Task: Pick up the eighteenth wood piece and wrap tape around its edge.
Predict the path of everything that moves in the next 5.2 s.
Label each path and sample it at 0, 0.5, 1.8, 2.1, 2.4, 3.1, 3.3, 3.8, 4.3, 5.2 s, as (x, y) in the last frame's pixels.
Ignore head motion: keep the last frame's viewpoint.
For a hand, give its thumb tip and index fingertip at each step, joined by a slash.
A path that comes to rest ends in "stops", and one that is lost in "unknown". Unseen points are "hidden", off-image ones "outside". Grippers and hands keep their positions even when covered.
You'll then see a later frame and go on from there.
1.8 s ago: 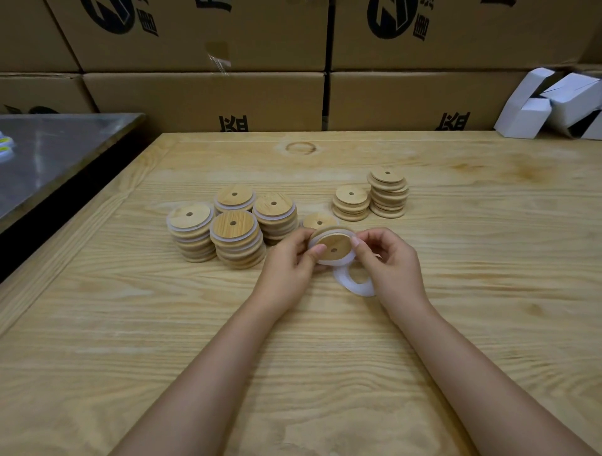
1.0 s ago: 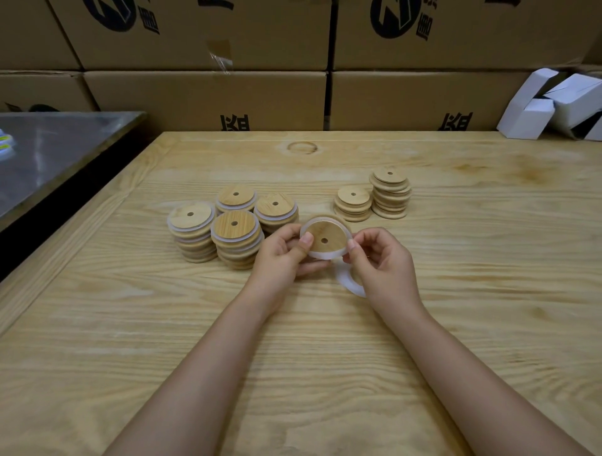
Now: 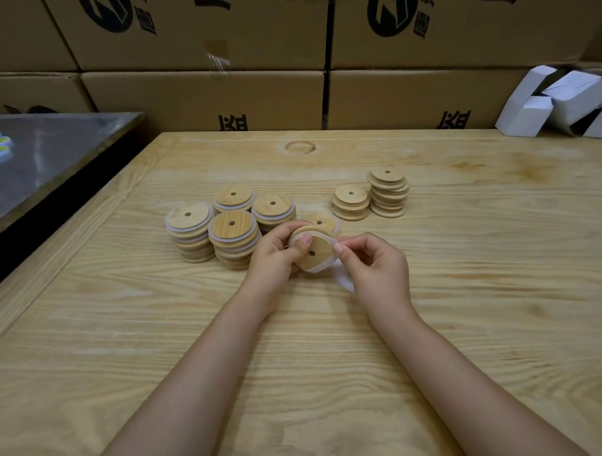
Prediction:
round wooden lid with hole: (312, 250) (318, 248) (321, 249) (325, 251) (321, 247) (322, 255) (321, 255) (319, 255) (313, 251) (317, 249)
translucent white sealing ring: (313, 252) (318, 250) (321, 249) (325, 251) (322, 248) (322, 255) (321, 256) (320, 256) (314, 252) (317, 251)
left hand: (313, 237)/(317, 228) (327, 243)/(319, 229) (323, 244)/(310, 235) (325, 244)/(324, 229) (320, 243)/(320, 227) (320, 243)/(321, 235) (319, 242)/(321, 238) (317, 239)/(318, 239) (313, 233)/(321, 237) (312, 237)/(323, 225)
right hand: (334, 245)/(336, 251) (337, 248)/(339, 242) (339, 247)/(342, 242) (345, 246)/(348, 247) (344, 244)/(347, 246) (343, 243)/(347, 251) (344, 244)/(347, 258) (344, 244)/(351, 264) (346, 249)/(346, 256) (309, 274)/(321, 221)

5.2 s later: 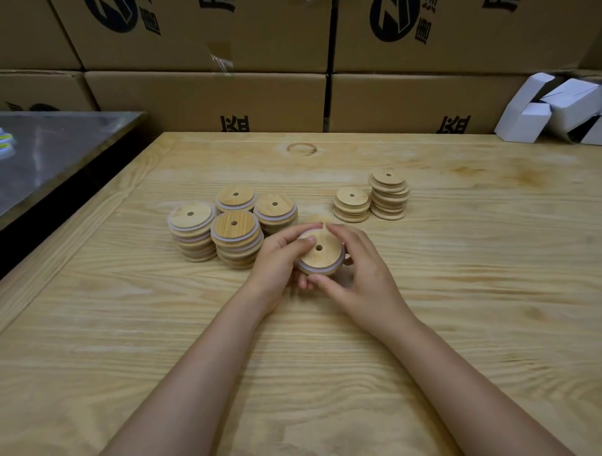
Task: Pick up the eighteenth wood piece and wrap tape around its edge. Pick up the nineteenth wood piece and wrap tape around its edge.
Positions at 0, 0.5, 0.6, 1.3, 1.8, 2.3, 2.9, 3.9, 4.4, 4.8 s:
round wooden lid with hole: (319, 250) (341, 221) (332, 219) (322, 217) stops
round wooden lid with hole: (352, 197) (352, 197) (352, 197) (346, 197) (353, 201) (319, 229) (316, 237) (326, 246) (332, 253) (332, 253)
translucent white sealing ring: (319, 252) (342, 223) (333, 221) (323, 220) stops
translucent white sealing ring: (353, 278) (353, 278) (353, 278) (353, 278) (353, 278) (353, 278) (359, 274) (339, 250) (334, 254) (337, 256)
left hand: (313, 239)/(325, 227) (315, 234)/(316, 242) (318, 245)/(313, 252) (325, 254)/(322, 261) (325, 253)/(323, 259) (295, 211)/(324, 233) (306, 231)/(320, 234) (312, 236)/(317, 232) (323, 240)/(329, 236) (322, 242)/(316, 245)
right hand: (310, 275)/(323, 222) (327, 231)/(346, 199) (318, 228)/(339, 196) (353, 212)/(351, 178) (360, 207)/(359, 192) (337, 246)/(329, 225) (361, 265)/(351, 248) (350, 242)/(349, 241) (347, 240)/(346, 238) (351, 239)/(351, 236)

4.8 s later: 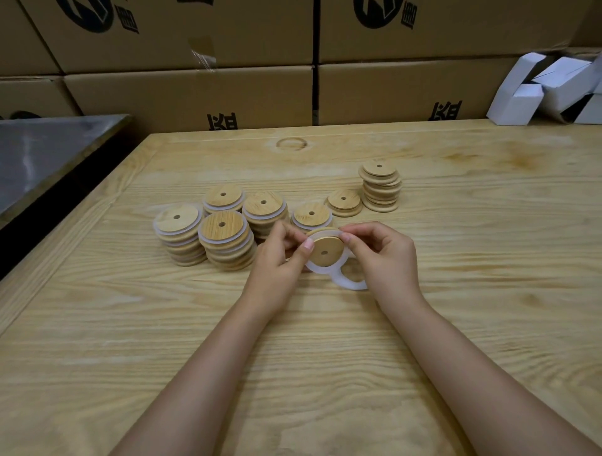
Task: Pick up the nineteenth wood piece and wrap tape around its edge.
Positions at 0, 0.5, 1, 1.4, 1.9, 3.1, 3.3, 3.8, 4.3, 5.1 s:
round wooden lid with hole: (324, 249) (322, 249) (324, 247) (312, 232) (317, 236) (319, 253) (314, 248) (307, 241) (315, 254) (307, 244)
translucent white sealing ring: (325, 254) (323, 253) (325, 249) (312, 234) (316, 238) (319, 256) (314, 251) (307, 244) (314, 256) (306, 247)
left hand: (313, 239)/(306, 242) (305, 241)/(301, 244) (317, 243)/(311, 240) (297, 233)/(286, 236) (302, 238)/(289, 241) (317, 243)/(316, 230) (311, 239)/(309, 226) (304, 235)/(305, 223) (319, 236)/(322, 230) (310, 234)/(315, 225)
right hand: (343, 234)/(342, 231) (343, 236)/(341, 235) (343, 235)/(342, 234) (335, 237)/(337, 239) (339, 235)/(339, 235) (332, 240)/(333, 234) (331, 242)/(332, 237) (328, 241)/(331, 239) (327, 242)/(328, 238) (324, 243)/(326, 242)

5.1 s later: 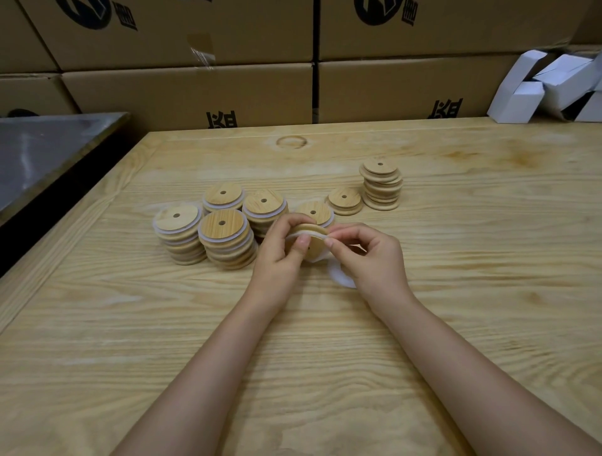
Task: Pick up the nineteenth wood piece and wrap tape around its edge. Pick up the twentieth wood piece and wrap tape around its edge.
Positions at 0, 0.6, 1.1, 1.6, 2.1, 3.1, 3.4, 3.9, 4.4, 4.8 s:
round wooden lid with hole: (308, 243) (309, 242) (308, 239) (309, 240) (308, 240) (299, 252) (301, 251) (323, 243) (339, 227) (317, 203)
translucent white sealing ring: (308, 245) (309, 244) (308, 241) (309, 241) (308, 241) (299, 253) (301, 252) (323, 245) (339, 229) (317, 205)
left hand: (311, 233)/(316, 224) (309, 234)/(308, 221) (310, 230)/(307, 218) (302, 229)/(300, 221) (300, 229)/(300, 218) (294, 231)/(314, 236) (297, 230)/(313, 232) (302, 230)/(316, 219) (297, 231)/(309, 220) (292, 244)/(307, 245)
right hand: (325, 241)/(327, 241) (329, 241)/(331, 236) (332, 235)/(333, 233) (330, 240)/(331, 232) (332, 236)/(333, 232) (331, 238)/(329, 240) (333, 239)/(328, 237) (305, 264)/(327, 219) (320, 237)/(348, 208) (301, 212)/(326, 179)

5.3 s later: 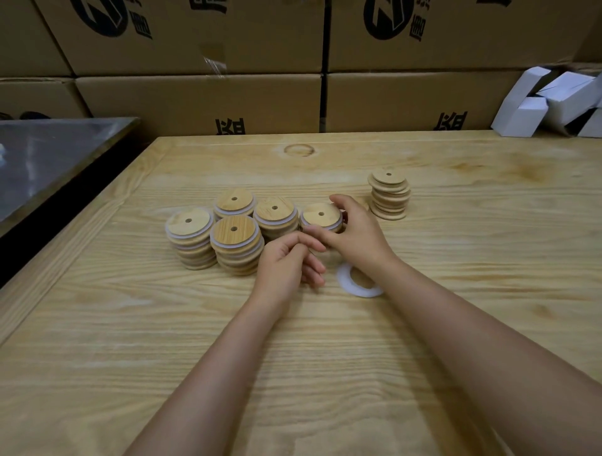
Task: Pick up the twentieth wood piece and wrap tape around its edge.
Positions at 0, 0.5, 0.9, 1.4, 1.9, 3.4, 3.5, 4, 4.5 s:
round wooden lid with hole: (357, 214) (357, 216) (369, 232) (334, 238) (324, 246) (335, 257) stops
translucent white sealing ring: (361, 278) (361, 278) (361, 278) (363, 277) (365, 277) (343, 260) stops
left hand: (303, 252)/(323, 252) (302, 253)/(324, 253) (302, 252)/(324, 251) (315, 232)/(327, 250) (318, 239)/(327, 235) (322, 241)/(334, 231) (324, 238)/(335, 233) (322, 242)/(320, 246) (319, 245)/(318, 248)
right hand: (305, 224)/(328, 196) (352, 223)/(358, 211) (358, 232)/(373, 227) (315, 256)/(336, 220) (358, 263)/(352, 252) (347, 248)/(350, 245) (347, 246)/(350, 243) (346, 243)/(349, 239) (346, 240)/(349, 238)

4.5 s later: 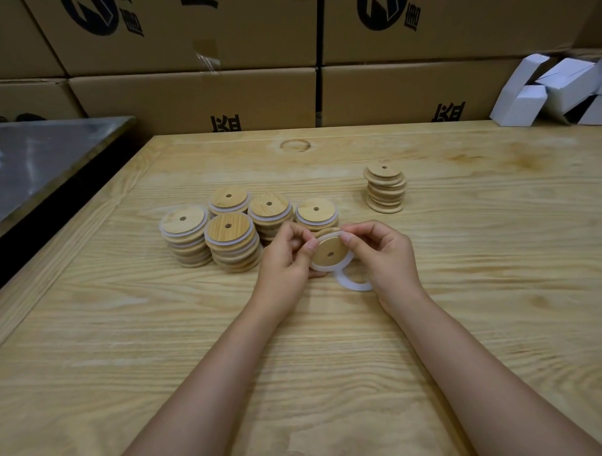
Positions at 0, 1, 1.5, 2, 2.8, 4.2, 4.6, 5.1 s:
round wooden lid with hole: (329, 250) (327, 246) (330, 249) (320, 243) (325, 248) (320, 244) stops
translucent white sealing ring: (330, 252) (328, 248) (332, 251) (322, 246) (325, 248) (321, 246) stops
left hand: (313, 240)/(313, 243) (301, 237)/(301, 241) (323, 237)/(309, 232) (307, 234)/(310, 230) (316, 235)/(318, 230) (310, 234)/(313, 232) (317, 234)/(315, 226) (310, 239)/(312, 224)

